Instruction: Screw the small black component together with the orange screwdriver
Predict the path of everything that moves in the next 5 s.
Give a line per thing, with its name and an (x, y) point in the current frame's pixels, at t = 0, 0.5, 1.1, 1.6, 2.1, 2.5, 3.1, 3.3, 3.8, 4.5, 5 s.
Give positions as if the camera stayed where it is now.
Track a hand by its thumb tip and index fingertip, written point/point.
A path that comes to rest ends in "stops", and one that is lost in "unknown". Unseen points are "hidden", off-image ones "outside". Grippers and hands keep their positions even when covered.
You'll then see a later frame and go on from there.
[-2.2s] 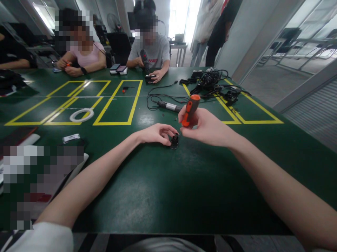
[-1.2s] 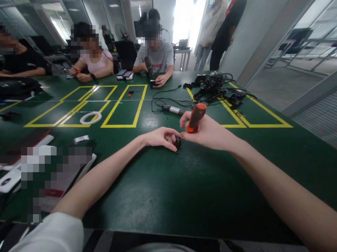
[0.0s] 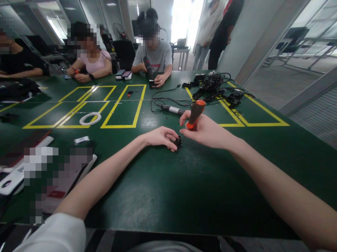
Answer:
orange and black screwdriver: (194, 118) (191, 120) (191, 117) (177, 120) (189, 125) (197, 115) (198, 116) (197, 123) (198, 123) (195, 121) (195, 124)
left hand: (177, 151)/(180, 141) (177, 147)/(181, 142) (178, 151)/(176, 137) (178, 150)/(175, 144) (177, 151)/(179, 139) (177, 151)/(179, 142) (179, 138)/(179, 140) (181, 138)/(180, 140) (183, 136)/(177, 142) (183, 139)/(177, 142) (175, 144)/(179, 140)
right hand: (182, 132)/(183, 126) (179, 137)/(187, 134) (182, 137)/(185, 129) (175, 136)/(180, 133) (180, 137)/(184, 136) (187, 129)/(189, 128) (187, 131)/(187, 132) (186, 133)/(187, 135) (184, 135)/(188, 135) (185, 133)/(186, 136) (184, 134)/(186, 138)

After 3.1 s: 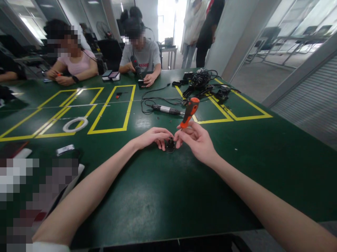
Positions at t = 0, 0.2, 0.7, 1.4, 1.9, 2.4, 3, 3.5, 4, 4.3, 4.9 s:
orange and black screwdriver: (188, 115) (188, 123) (188, 123) (186, 121) (186, 124) (185, 120) (185, 121) (184, 120) (182, 119) (193, 131) (190, 138)
small black component: (171, 143) (170, 145) (169, 146) (169, 146) (169, 147) (169, 147) (170, 146) (170, 147) (170, 149) (169, 152) (170, 154)
left hand: (172, 139)/(172, 140) (173, 139)/(173, 141) (175, 136)/(170, 143) (176, 140)/(170, 143) (168, 145)/(172, 141) (167, 155)/(169, 144) (167, 154)/(171, 143) (168, 155)/(170, 144) (173, 158)/(170, 148) (172, 160)/(170, 150) (173, 163)/(169, 152)
right hand: (179, 132)/(179, 132) (177, 134)/(179, 135) (175, 136)/(180, 135) (177, 134)/(178, 137) (175, 136)/(178, 139) (177, 133)/(181, 134) (176, 136)/(178, 136) (177, 136)/(177, 136) (177, 134)/(174, 138) (175, 141)/(179, 144) (174, 150)/(181, 152)

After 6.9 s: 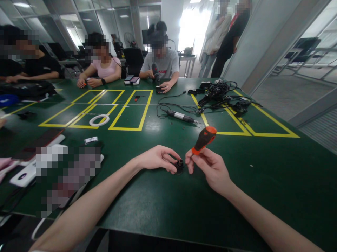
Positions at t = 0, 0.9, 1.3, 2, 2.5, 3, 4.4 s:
orange and black screwdriver: (202, 143) (202, 148) (203, 145) (199, 145) (199, 147) (204, 148) (204, 151)
right hand: (192, 155)/(188, 158) (189, 158)/(190, 162) (190, 157)/(190, 158) (190, 158)/(188, 162) (188, 159)/(189, 164) (189, 159)/(189, 165) (186, 163)/(188, 163)

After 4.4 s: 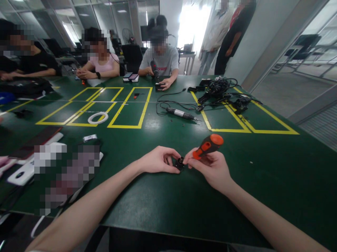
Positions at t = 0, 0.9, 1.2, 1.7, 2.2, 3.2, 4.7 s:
orange and black screwdriver: (205, 148) (204, 145) (200, 140) (202, 142) (200, 142) (200, 139) (202, 139)
right hand: (186, 160)/(188, 160) (190, 156)/(188, 157) (192, 154)/(187, 157) (191, 155)/(188, 161) (191, 155)/(188, 159) (190, 154)/(187, 160) (193, 152)/(188, 153)

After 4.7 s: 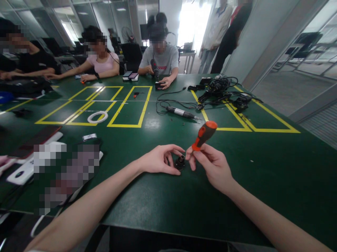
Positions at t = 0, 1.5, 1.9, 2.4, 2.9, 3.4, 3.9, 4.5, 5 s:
orange and black screwdriver: (202, 138) (205, 146) (203, 140) (197, 145) (200, 147) (203, 141) (209, 138) (200, 139) (206, 138)
left hand: (181, 176)/(184, 156) (185, 173)/(180, 161) (185, 174)/(182, 162) (181, 173)/(183, 155) (178, 173)/(182, 158) (178, 173)/(180, 158) (181, 170)/(181, 160) stops
right hand: (193, 151)/(188, 152) (187, 158)/(189, 159) (190, 156)/(186, 154) (190, 157)/(187, 159) (187, 158)/(187, 161) (189, 154)/(191, 157) (191, 152)/(193, 153) (189, 154)/(190, 153) (191, 151)/(193, 154)

